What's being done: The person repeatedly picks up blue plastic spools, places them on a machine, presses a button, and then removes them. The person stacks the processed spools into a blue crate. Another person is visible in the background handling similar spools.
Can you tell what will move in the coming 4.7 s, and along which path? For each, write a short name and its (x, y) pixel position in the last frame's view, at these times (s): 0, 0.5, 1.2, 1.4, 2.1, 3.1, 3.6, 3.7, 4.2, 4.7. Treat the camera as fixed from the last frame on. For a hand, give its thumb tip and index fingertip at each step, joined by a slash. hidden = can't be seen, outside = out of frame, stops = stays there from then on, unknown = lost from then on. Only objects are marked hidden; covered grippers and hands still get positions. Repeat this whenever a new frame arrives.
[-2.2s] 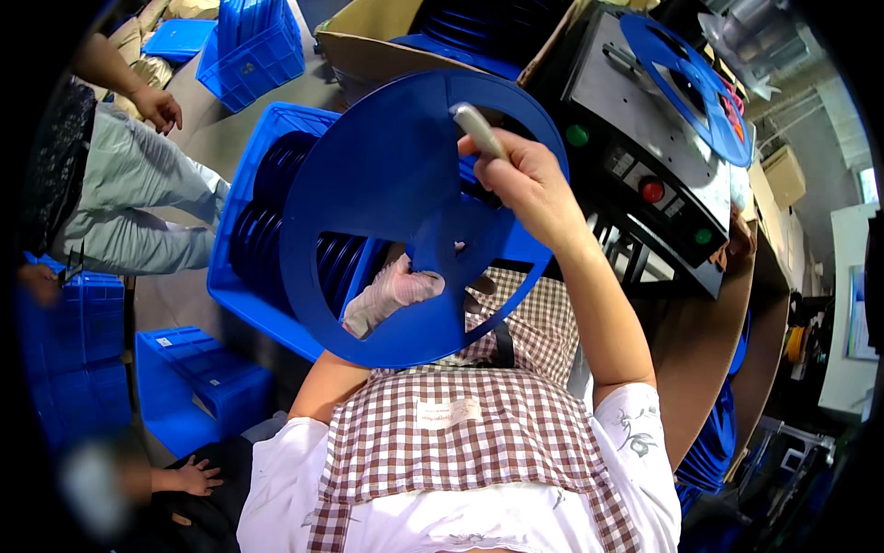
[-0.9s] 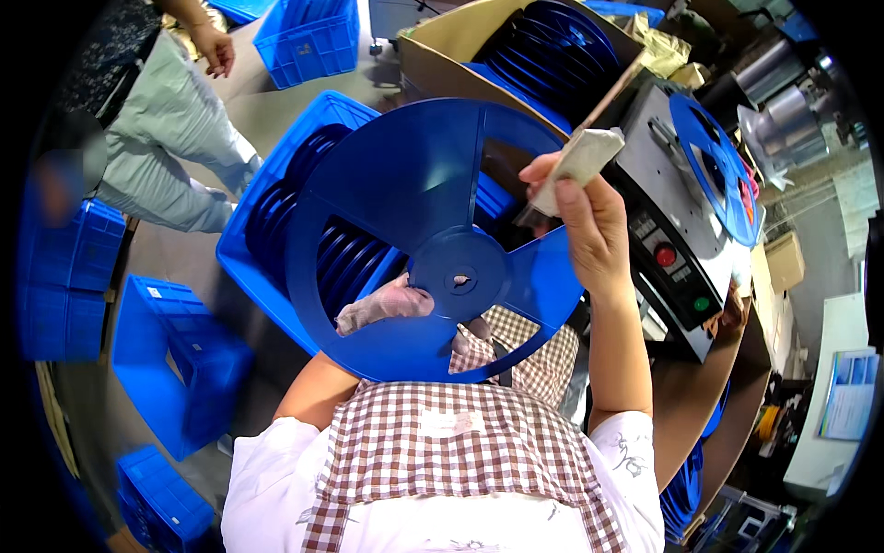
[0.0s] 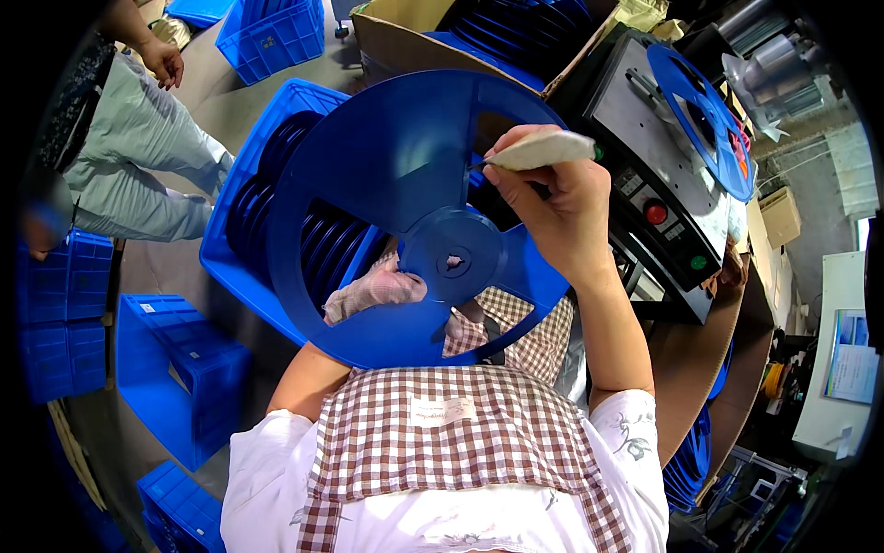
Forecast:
blue plastic spool half: (428, 221) (442, 224) (452, 195) (474, 189) (550, 220) (557, 214) (506, 186) (445, 169) (466, 196) (531, 205)
knife with white taped handle: (539, 151) (554, 166) (546, 111) (723, 267) (686, 310) (695, 303) (649, 294) (600, 270) (638, 212) (648, 311)
left hand: (409, 237)/(451, 241) (403, 250)/(451, 246) (439, 216)/(480, 215) (424, 176)/(498, 189) (530, 171)/(575, 212) (505, 267)/(501, 223) (480, 233)/(463, 197) (421, 210)/(389, 181) (446, 213)/(431, 189) (480, 256)/(494, 257)
right hand: (487, 175)/(496, 149) (544, 187)/(525, 169) (519, 125)/(539, 114) (688, 230)/(688, 252) (648, 284)/(660, 303) (666, 269)/(670, 296) (605, 264)/(613, 277) (552, 261)/(568, 264) (604, 228)/(574, 183) (603, 309)/(599, 260)

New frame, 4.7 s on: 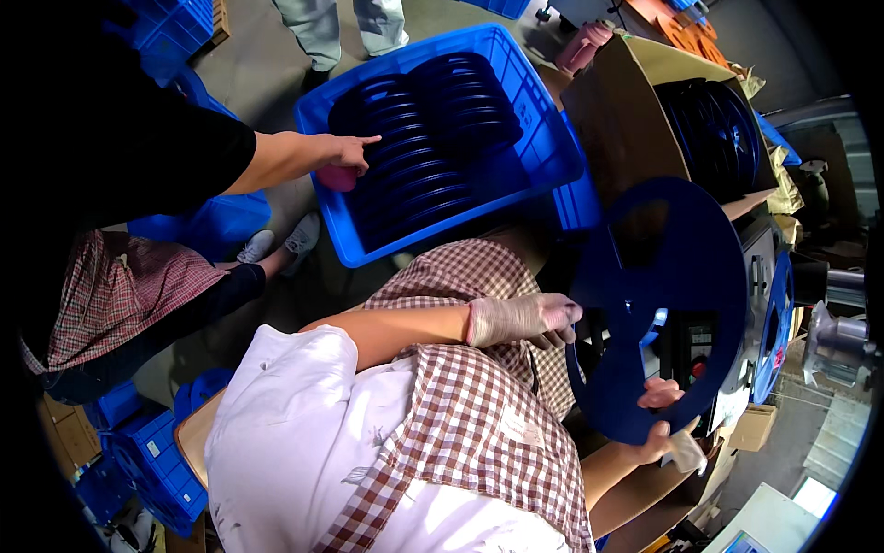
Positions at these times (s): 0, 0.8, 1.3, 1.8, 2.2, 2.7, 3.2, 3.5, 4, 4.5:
blue plastic spool half: (655, 312) (543, 310) (591, 290) (642, 253) (617, 218) (624, 290) (624, 234) (625, 243) (640, 278) (634, 294)
blue plastic spool half: (776, 329) (776, 329) (776, 329) (776, 329) (776, 329) (776, 329) (765, 329) (751, 342) (652, 283) (643, 293)
left hand: (581, 314)/(579, 317) (551, 187)/(577, 243) (586, 188)/(611, 247) (673, 232)/(666, 201) (602, 274)/(608, 260) (605, 289)/(603, 323) (614, 274)/(614, 280) (617, 271)/(621, 289) (643, 280)/(662, 322) (634, 286)/(648, 320)
right hand: (661, 429)/(675, 391) (692, 454)/(684, 441) (700, 429)/(701, 431) (609, 373)/(643, 342) (552, 331)/(617, 277) (724, 353)/(728, 348) (761, 343)/(783, 348) (740, 373)/(770, 369) (635, 357)/(692, 332) (616, 361)/(672, 341)

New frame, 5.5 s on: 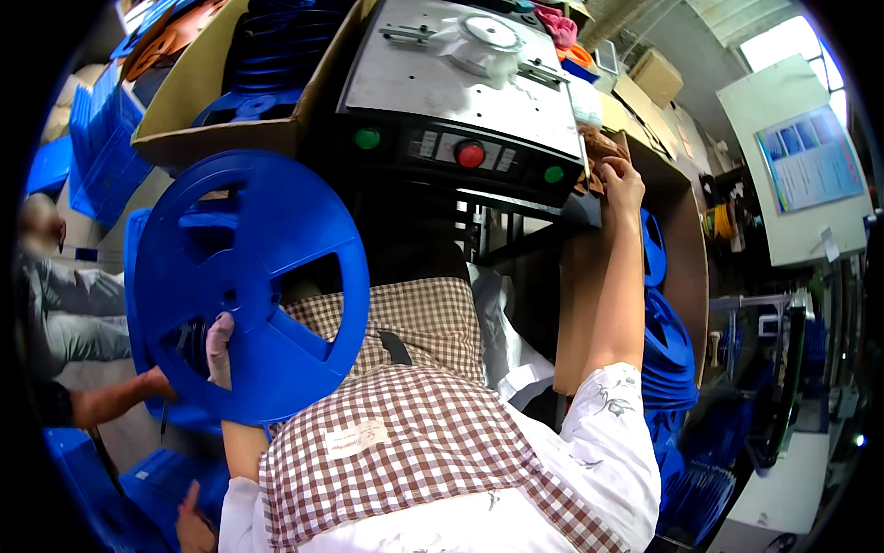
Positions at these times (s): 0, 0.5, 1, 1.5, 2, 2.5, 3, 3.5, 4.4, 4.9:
blue plastic spool half: (246, 288) (243, 298) (250, 302) (254, 301) (257, 299) (254, 299) (252, 301) (254, 300) (266, 291) (289, 247)
blue plastic spool half: (254, 285) (237, 293) (238, 298) (242, 298) (246, 294) (242, 296) (241, 298) (244, 296) (268, 285) (299, 251)
knife with white taped handle: hidden hidden (231, 229) (173, 297) (177, 289) (179, 284) (164, 275) (174, 267) (327, 246) (716, 307)
left hand: (237, 305)/(260, 290) (241, 322)/(245, 287) (259, 331)/(255, 274) (268, 335)/(268, 292) (276, 333)/(272, 301) (275, 332)/(267, 299) (277, 339)/(266, 306) (279, 334)/(267, 297) (266, 320)/(265, 285) (369, 268)/(372, 232)
right hand: (606, 164)/(607, 161) (605, 148)/(608, 146) (304, 227)/(283, 176) (240, 277)/(234, 241) (242, 269)/(231, 240) (242, 259)/(231, 235) (234, 251)/(222, 224) (218, 248)/(226, 242) (326, 250)/(329, 242) (718, 316)/(714, 299)

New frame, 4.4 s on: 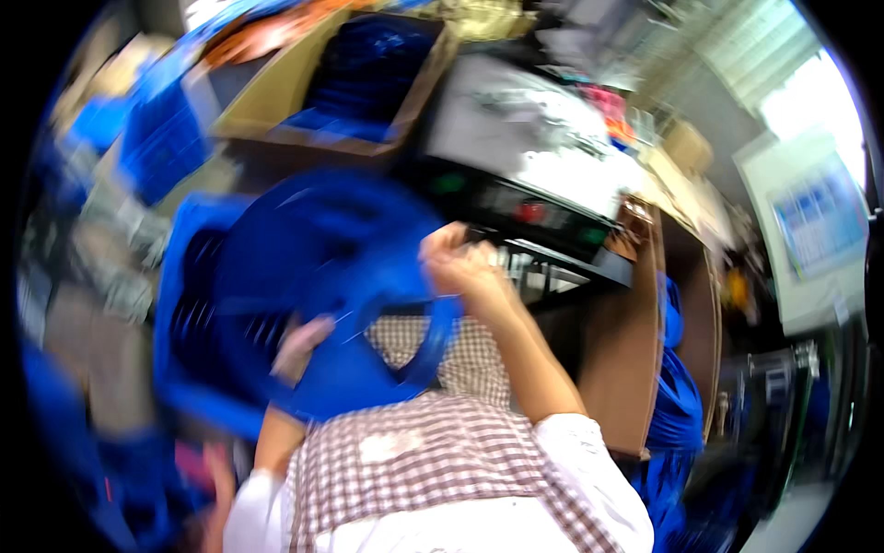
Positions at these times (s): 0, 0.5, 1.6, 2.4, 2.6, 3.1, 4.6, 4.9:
blue plastic spool half: (336, 297) (370, 261) (377, 281) (246, 294) (240, 299) (168, 336) (178, 329) (182, 332)
blue plastic spool half: (341, 292) (365, 256) (387, 269) (249, 291) (249, 294) (197, 311) (218, 254) (194, 225)
knife with white taped handle: (467, 249) (694, 317) hidden (587, 167) (549, 164) (566, 162) stops
left hand: (333, 322)/(332, 293) (438, 292)/(441, 263) (347, 305)/(386, 308) (244, 325)/(274, 292) (243, 325)/(276, 293) (197, 325)/(203, 307) (154, 432)/(145, 408) (155, 372)/(194, 325)
right hand: (427, 262)/(428, 257) (727, 351)/(724, 336) (708, 314)/(709, 299) (573, 171)/(573, 154) (507, 172)/(501, 149) (243, 331)/(236, 307) (225, 290)/(226, 254) (200, 244)/(215, 213)

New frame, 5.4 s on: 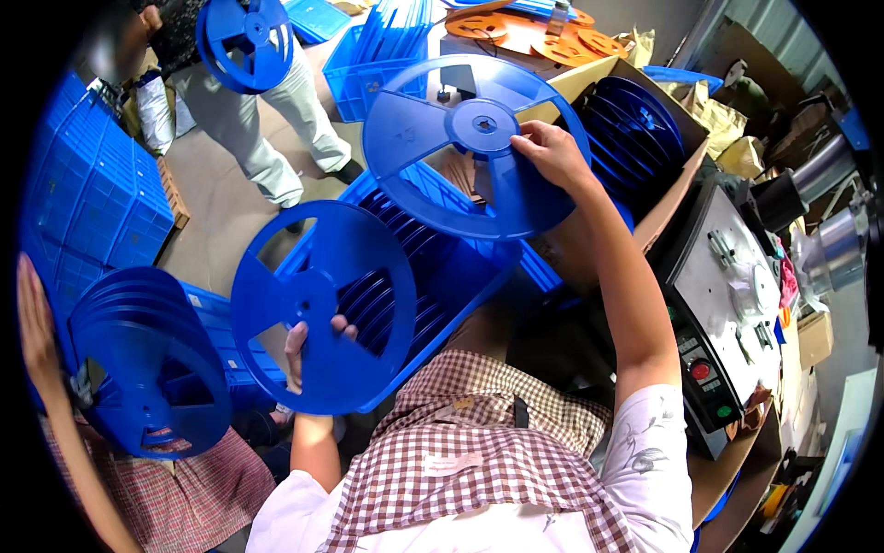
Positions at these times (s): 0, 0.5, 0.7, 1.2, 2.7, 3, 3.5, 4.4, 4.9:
blue plastic spool half: (323, 307) (421, 225) (421, 224) (371, 262) (543, 239) (587, 207) (652, 232) (396, 212) (331, 275)
blue plastic spool half: (477, 144) (519, 154) (517, 153) (517, 149) (526, 146) stops
blue plastic spool half: hidden hidden hidden hidden outside outside (693, 550) (655, 390) (616, 121)
left hand: (300, 327)/(327, 310) (413, 232)/(439, 226) (412, 230)/(441, 225) (373, 269)/(401, 248) (479, 285)/(478, 252) (552, 310)/(557, 278) (603, 332)/(613, 304) (387, 301)/(379, 266) (322, 337)/(332, 329)
right hand: (511, 137)/(518, 132) (551, 144)/(559, 135) (533, 146)/(536, 126) (532, 156)/(522, 138) (654, 331)/(635, 323) (706, 480)/(708, 463) outside (730, 470)/(724, 452) (686, 190)/(674, 180)

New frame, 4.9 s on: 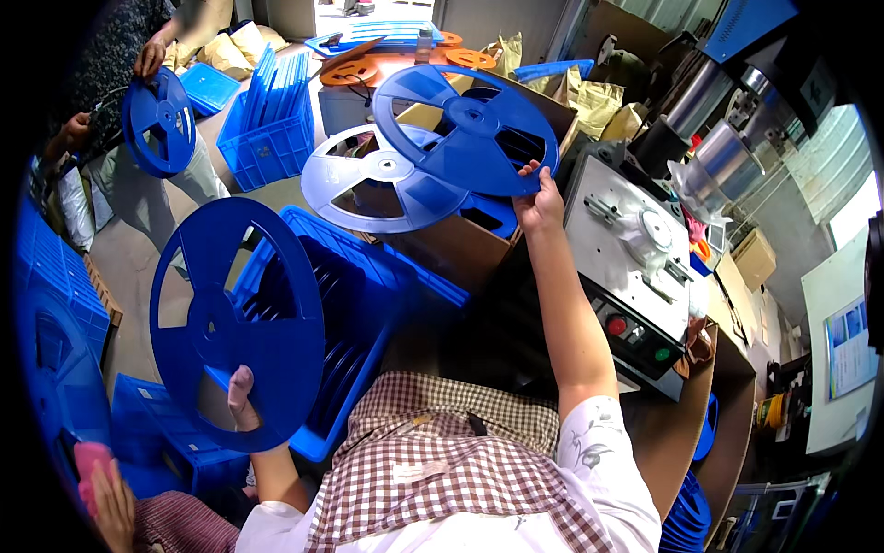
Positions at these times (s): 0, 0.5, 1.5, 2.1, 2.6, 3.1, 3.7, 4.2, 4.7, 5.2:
blue plastic spool half: (236, 325) (264, 319) (285, 339) (288, 331) (288, 363) (323, 358) (329, 351) (322, 351) (326, 358) (319, 354)
blue plastic spool half: (467, 127) (457, 107) (450, 103) (458, 100) (450, 100) stops
left hand: (240, 380)/(248, 373) (263, 374)/(281, 363) (291, 373)/(300, 364) (319, 361)/(329, 346) (326, 394)/(330, 357) (352, 411)/(362, 367) (328, 400)/(351, 386) (315, 409)/(339, 388) (324, 403)/(347, 388) (320, 397)/(345, 381)
right hand: (550, 168)/(536, 163) (508, 124)/(501, 124) (494, 114)/(482, 119) (528, 109)/(520, 111) (415, 295)/(413, 256) (434, 327)/(412, 321) (426, 330)/(403, 327) (425, 336)/(401, 333) (425, 337)/(401, 335) (418, 330)/(397, 330)

